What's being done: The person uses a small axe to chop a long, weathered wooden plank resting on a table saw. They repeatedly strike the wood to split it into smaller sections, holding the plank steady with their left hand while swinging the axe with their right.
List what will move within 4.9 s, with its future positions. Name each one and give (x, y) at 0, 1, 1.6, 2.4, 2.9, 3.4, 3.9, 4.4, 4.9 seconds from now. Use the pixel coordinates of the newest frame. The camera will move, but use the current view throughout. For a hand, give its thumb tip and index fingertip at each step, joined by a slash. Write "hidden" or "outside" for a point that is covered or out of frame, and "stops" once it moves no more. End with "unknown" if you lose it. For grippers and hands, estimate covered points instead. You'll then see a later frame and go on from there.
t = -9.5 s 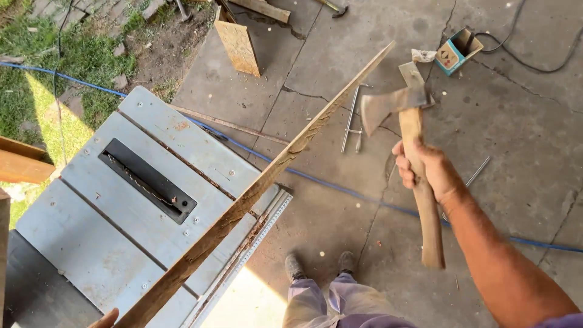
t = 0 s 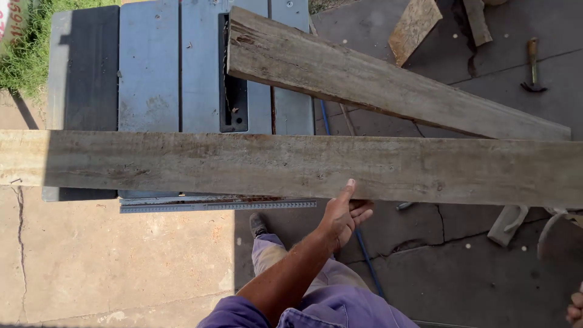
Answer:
small axe with wooden handle: (567, 251) (418, 194) (385, 178) (390, 188) (388, 205) (495, 227) (418, 241) (357, 238) (582, 266)
long weathered wooden plank: (301, 167) (290, 162) (293, 160) (300, 160) (283, 159) (278, 159) (282, 162) (281, 161) (311, 156)
left hand: (353, 177)/(354, 190) (263, 181)/(216, 136) (263, 182)/(217, 137) (259, 183)/(214, 134) (263, 182)/(217, 135) (263, 181)/(218, 136) (263, 183)/(218, 136) (263, 185)/(214, 135) (286, 176)/(235, 141)
right hand: (564, 280)/(562, 291) (412, 184)/(413, 191) (385, 174)/(390, 179) (384, 184)/(393, 190) (383, 192)/(384, 200) (481, 209)/(485, 217) (407, 230)/(412, 237) (349, 234)/(359, 243) (567, 246)/(571, 256)

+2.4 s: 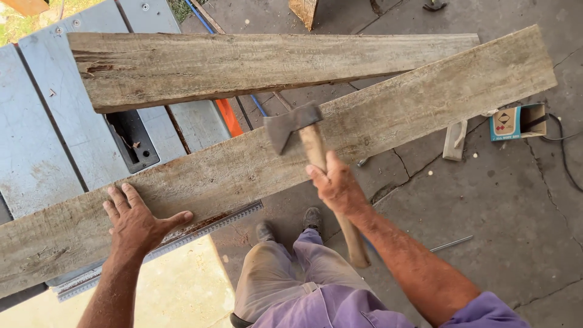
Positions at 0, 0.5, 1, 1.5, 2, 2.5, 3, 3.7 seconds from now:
small axe with wooden handle: (321, 169) (325, 186) (423, 167) (364, 208) (309, 229) (507, 169) (447, 161) (456, 169)
long weathered wooden plank: (228, 175) (207, 183) (200, 186) (206, 187) (205, 186) (237, 167) (266, 156) (259, 159)
left hand: (192, 217)/(122, 188) (193, 216)/(124, 188) (193, 216)/(125, 189) (193, 217)/(125, 190) (193, 220)/(120, 190) (215, 200)/(147, 186) (252, 190)/(175, 178) (244, 191)/(169, 179)
right hand: (313, 168)/(325, 169) (316, 176)/(321, 181) (407, 155)/(413, 161) (350, 202)/(358, 206) (299, 229)/(313, 233) (489, 156)/(495, 163) (443, 166)/(450, 165) (454, 169)/(462, 173)

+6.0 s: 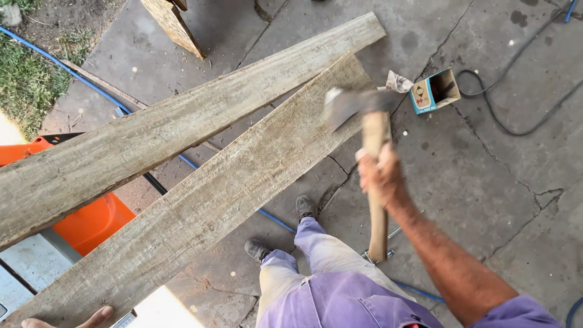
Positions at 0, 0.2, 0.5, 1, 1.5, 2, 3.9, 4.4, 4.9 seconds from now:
small axe with wooden handle: (375, 159) (366, 155) (364, 143) (358, 132) (346, 132) (239, 198) (304, 179) (403, 161) (367, 189)
right hand: (367, 150)/(374, 155) (358, 149)/(365, 155) (354, 139)/(361, 139) (341, 127)/(354, 131) (333, 127)/(347, 131) (227, 203)/(239, 202) (301, 175)/(307, 169) (393, 149)/(401, 150) (353, 192)/(369, 195)

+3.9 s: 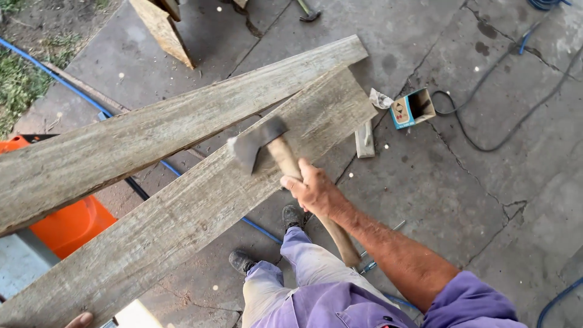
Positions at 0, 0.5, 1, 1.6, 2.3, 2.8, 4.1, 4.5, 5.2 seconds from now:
small axe with wooden handle: (296, 178) (388, 161) (356, 188) (402, 155) (248, 286) outside outside (176, 282) (156, 278)
long weathered wooden plank: hidden hidden (127, 254) (126, 262) outside outside outside stops
right hand: (294, 173)/(298, 169) (379, 151)/(386, 152) (342, 191)/(358, 194) (388, 150)/(394, 156) (230, 278)/(239, 276) outside outside (156, 279)/(171, 276) (133, 275)/(149, 268)

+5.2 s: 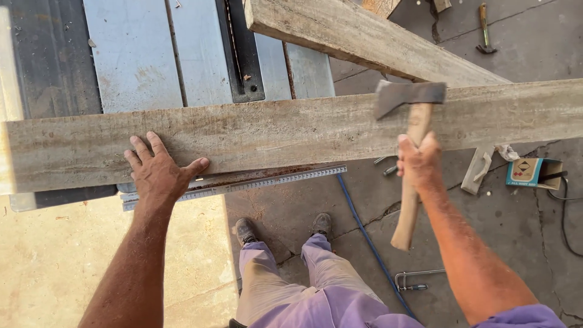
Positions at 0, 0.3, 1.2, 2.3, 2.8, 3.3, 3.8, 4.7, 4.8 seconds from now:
small axe with wooden handle: (415, 149) (371, 154) (342, 155) (304, 160) (366, 171) (413, 164) (290, 175) (261, 196) (268, 191)
long weathered wooden plank: (246, 137) (243, 139) (248, 137) (246, 139) (242, 139) (244, 137) (251, 138) (214, 138) (198, 136)
left hand: (208, 160)/(151, 134) (209, 161)/(149, 133) (208, 159)/(150, 133) (207, 162)/(150, 134) (209, 161)/(151, 133) (207, 161)/(150, 134) (206, 161)/(147, 133) (172, 167)/(142, 136) (122, 161)/(85, 128)
right hand: (401, 135)/(406, 139) (360, 137)/(364, 143) (333, 139)/(335, 144) (294, 151)/(302, 151) (353, 158)/(356, 164) (397, 152)/(404, 155) (279, 171)/(291, 174) (256, 190)/(264, 191) (260, 188)/(268, 188)

